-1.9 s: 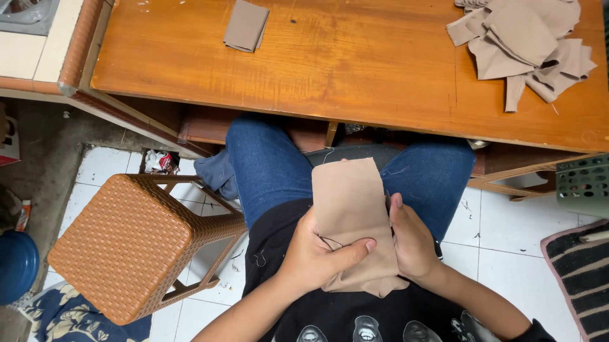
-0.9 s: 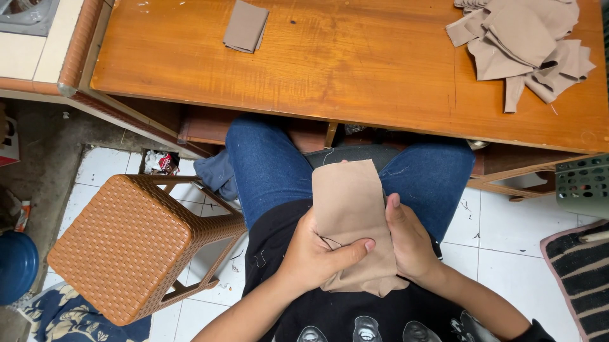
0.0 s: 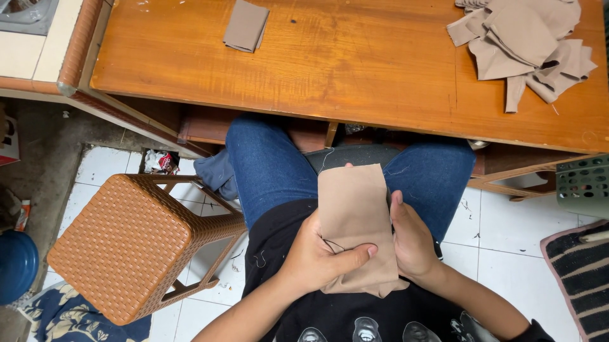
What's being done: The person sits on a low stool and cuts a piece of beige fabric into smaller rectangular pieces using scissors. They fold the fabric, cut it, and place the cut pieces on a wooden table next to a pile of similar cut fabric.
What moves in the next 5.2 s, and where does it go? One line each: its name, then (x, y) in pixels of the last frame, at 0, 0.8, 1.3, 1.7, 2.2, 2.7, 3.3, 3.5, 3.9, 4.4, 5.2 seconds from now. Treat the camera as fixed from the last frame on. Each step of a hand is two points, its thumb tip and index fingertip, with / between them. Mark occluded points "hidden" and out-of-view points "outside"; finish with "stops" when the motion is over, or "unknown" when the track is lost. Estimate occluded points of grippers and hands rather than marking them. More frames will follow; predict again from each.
beige fabric strip: (358, 230) (358, 230) (357, 230) (346, 245) (347, 273) (354, 280) (353, 280) (353, 278) (354, 277) (354, 277) (352, 271)
black thread snips: hidden hidden (393, 212) (388, 223) (388, 228) (379, 246) (378, 247) (378, 249) hidden hidden hidden
left hand: (373, 248)/(371, 213) (373, 247)/(369, 212) (372, 246)/(366, 199) (348, 243)/(359, 212) (341, 226)/(325, 227) (342, 232)/(335, 208) (352, 227)/(340, 216) (352, 226)/(341, 214) (355, 223)/(343, 216) (355, 223)/(343, 218) (351, 219)/(337, 216)
right hand: (398, 192)/(356, 216) (398, 191)/(357, 216) (400, 211)/(387, 193) (364, 231)/(372, 234) (372, 238)/(368, 241) (384, 225)/(341, 236) (380, 228)/(343, 245) (378, 228)/(336, 232) (377, 225)/(347, 240) (375, 224)/(340, 240) (374, 222)/(345, 246)

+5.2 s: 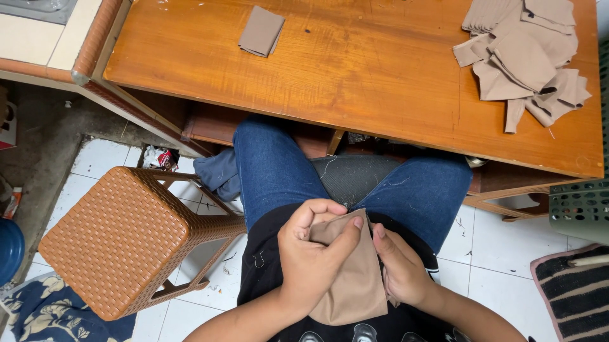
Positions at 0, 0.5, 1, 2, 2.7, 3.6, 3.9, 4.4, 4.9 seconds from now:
right hand: (378, 225)/(348, 247) (379, 223)/(352, 251) (379, 224)/(350, 247) (378, 222)/(350, 245) (378, 221)/(355, 246) (380, 218)/(356, 245) (379, 217)/(358, 245) (378, 217)/(351, 240) (379, 217)/(361, 249)

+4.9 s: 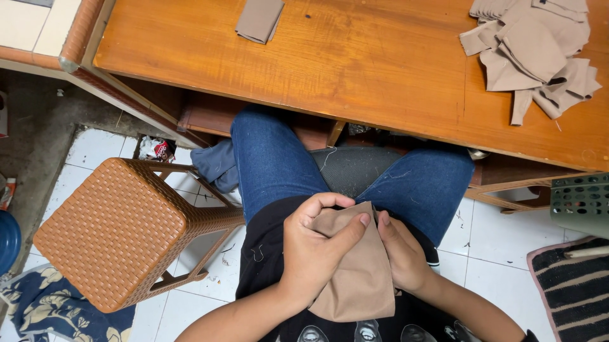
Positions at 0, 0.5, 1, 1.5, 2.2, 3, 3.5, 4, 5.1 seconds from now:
beige fabric strip: (359, 262) (356, 245) (307, 197) (333, 138) (332, 83) (352, 19) (362, 14) (344, 23) (356, 19)
black thread snips: hidden (398, 221) (406, 187) (432, 152) (471, 99) (456, 11) outside outside outside
left hand: (365, 217)/(354, 206) (340, 194)/(351, 186) (217, 89)/(223, 82) (244, 87)/(248, 88) (235, 8)/(236, 13) (310, 79)/(313, 60) (327, 66)/(327, 30) (286, 81)/(303, 74) (347, 74)/(344, 43)
right hand: (382, 213)/(364, 245) (424, 216)/(396, 234) (366, 207)/(400, 202) (423, 160)/(456, 172) (421, 112)/(458, 117) (457, 17)/outside outside outside outside

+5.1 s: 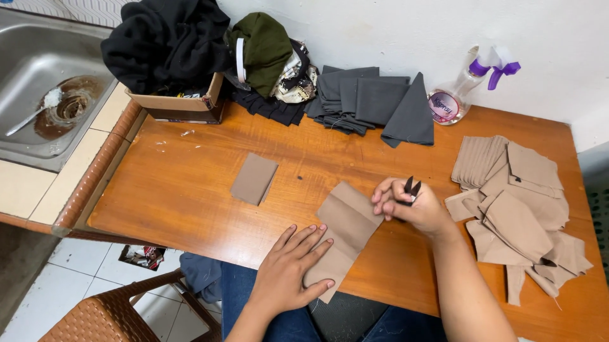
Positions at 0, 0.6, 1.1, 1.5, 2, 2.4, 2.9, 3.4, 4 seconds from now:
beige fabric strip: (343, 236) (334, 226) (334, 229) (345, 218) stops
beige fabric strip: (254, 179) (254, 179) (254, 179) (254, 179) (283, 179) (357, 183) (384, 187) (374, 178) (317, 202)
black thread snips: (410, 192) (374, 202) (368, 202) (444, 171) (427, 180) (411, 190) (439, 179) (454, 171) (380, 175)
left hand: (334, 282)/(333, 240) (333, 265)/(319, 222) (332, 270)/(318, 224) (327, 257)/(311, 222) (262, 173)/(265, 173) (317, 179)/(324, 179) (349, 199)/(344, 188) (345, 194)/(334, 192) (272, 208)/(272, 203)
right hand: (382, 205)/(409, 204) (356, 200)/(368, 207) (354, 196)/(361, 204) (429, 161)/(439, 181) (406, 168)/(424, 195) (375, 197)/(407, 200) (400, 180)/(433, 190) (416, 172)/(448, 183) (353, 185)/(378, 191)

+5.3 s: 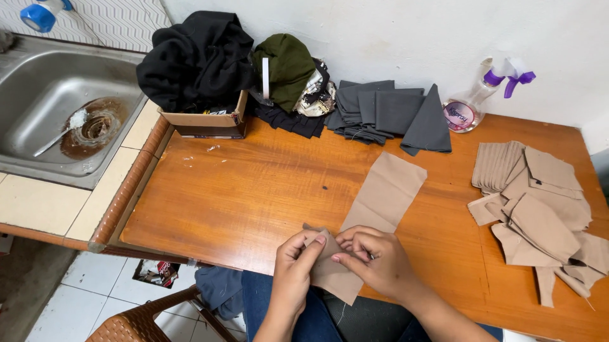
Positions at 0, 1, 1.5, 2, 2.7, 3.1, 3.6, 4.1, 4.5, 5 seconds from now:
beige fabric strip: (371, 219) (371, 219) (371, 219) (371, 219) (371, 219) (371, 219) (371, 219) (371, 219) (378, 230) (376, 230)
beige fabric strip: (328, 255) (349, 263) (356, 272) (363, 286) (350, 254) (348, 257) (349, 272) (284, 220) stops
black thread snips: hidden (394, 245) (404, 245) (396, 249) (405, 254) (408, 260) (406, 263) (387, 277) (387, 299) (399, 297)
left hand: (322, 238)/(328, 248) (315, 252)/(339, 233) (347, 263)/(347, 263) (363, 282)/(352, 290) (339, 254)/(336, 233) (343, 256)/(301, 214) (357, 278)/(359, 267) (286, 226)/(273, 202) (347, 274)/(356, 256) (362, 266)/(353, 263)
right hand: (333, 259)/(370, 262) (357, 253)/(393, 254) (371, 254)/(407, 248) (361, 265)/(396, 258) (364, 262)/(408, 263) (369, 264)/(408, 272) (363, 275)/(404, 273) (362, 275)/(389, 284) (360, 291)/(387, 295) (378, 277)/(398, 298)

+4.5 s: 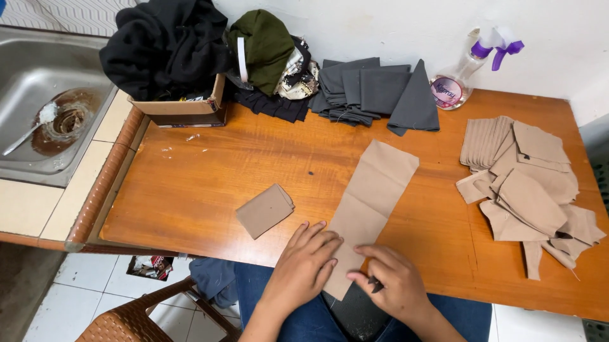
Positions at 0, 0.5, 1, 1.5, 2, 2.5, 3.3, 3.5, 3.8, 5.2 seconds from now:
beige fabric strip: (365, 214) (367, 216) (391, 260) (393, 255) (380, 267) (364, 257) (394, 265) (396, 271) (397, 285) (266, 219)
black thread snips: (375, 283) (387, 281) (445, 251) (443, 250) (419, 246) (407, 247) (413, 252) (412, 273) (407, 270) (384, 252)
left hand: (335, 261)/(343, 242) (348, 252)/(339, 250) (370, 272)/(375, 265) (371, 254)/(377, 233) (358, 238)/(366, 222) (347, 233)/(342, 218) (366, 251)/(374, 241) (354, 239)/(363, 235) (364, 244)/(377, 243) (260, 204)/(259, 187)
right hand: (348, 276)/(375, 279) (365, 262)/(386, 282) (418, 231)/(444, 259) (404, 251)/(443, 256) (384, 259)/(418, 252) (376, 254)/(406, 245) (378, 266)/(413, 256) (381, 266)/(412, 272) (374, 268)/(407, 272) (360, 241)/(380, 255)

